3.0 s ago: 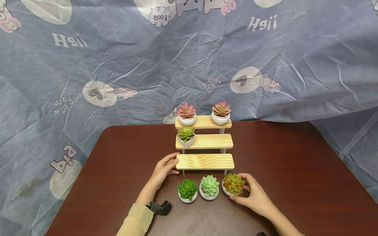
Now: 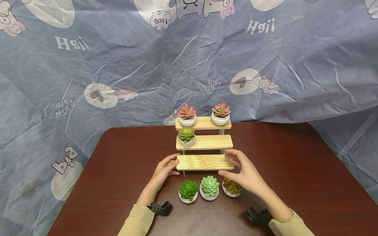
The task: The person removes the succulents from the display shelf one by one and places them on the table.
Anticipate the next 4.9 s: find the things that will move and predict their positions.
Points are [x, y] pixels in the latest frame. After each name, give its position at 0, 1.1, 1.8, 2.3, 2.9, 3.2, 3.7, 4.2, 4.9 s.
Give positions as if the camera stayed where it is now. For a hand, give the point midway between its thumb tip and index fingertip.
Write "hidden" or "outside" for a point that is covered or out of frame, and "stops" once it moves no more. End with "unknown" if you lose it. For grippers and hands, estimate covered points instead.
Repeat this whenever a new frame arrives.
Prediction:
right hand: [227, 162] [219, 148] [213, 143] [207, 141] [201, 140] [198, 140] [195, 140] [193, 139] [193, 138]

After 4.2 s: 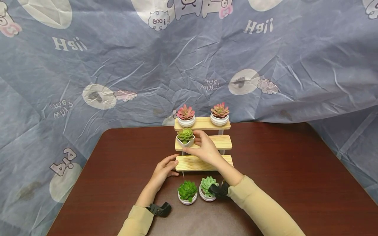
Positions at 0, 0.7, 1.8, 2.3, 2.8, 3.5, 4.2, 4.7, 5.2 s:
green succulent in angular white pot: [185, 138] [185, 138] [186, 140] [191, 141] [195, 143] [205, 146] [214, 150] [219, 152] [225, 154]
right hand: [192, 140] [192, 139] [193, 141] [197, 142] [201, 145] [210, 148] [220, 152] [226, 155] [231, 157]

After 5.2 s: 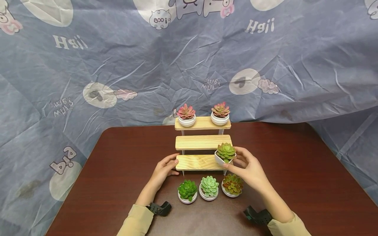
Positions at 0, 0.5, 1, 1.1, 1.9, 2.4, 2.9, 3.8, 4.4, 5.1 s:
green succulent in angular white pot: [226, 154] [231, 156] [237, 157] [238, 158] [245, 159] [247, 162] [250, 165] [252, 171] [253, 175] [253, 176]
right hand: [232, 157] [237, 158] [243, 160] [244, 160] [252, 161] [254, 163] [256, 167] [259, 173] [259, 176] [259, 177]

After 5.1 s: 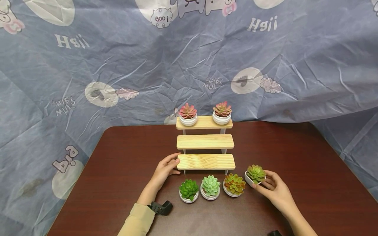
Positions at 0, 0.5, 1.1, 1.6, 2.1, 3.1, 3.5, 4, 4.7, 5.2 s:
right hand: [261, 177] [262, 178] [262, 178] [262, 176] [263, 171] [259, 159] [255, 154] [251, 149] [246, 142] [244, 135]

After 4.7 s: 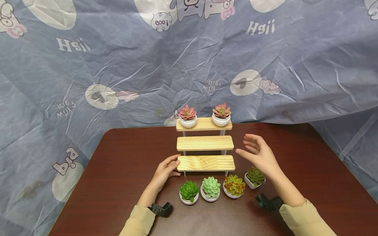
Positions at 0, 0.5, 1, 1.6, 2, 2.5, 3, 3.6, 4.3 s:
right hand: [246, 143] [243, 136] [242, 132] [239, 127] [238, 125] [236, 122] [234, 119] [232, 117] [229, 116]

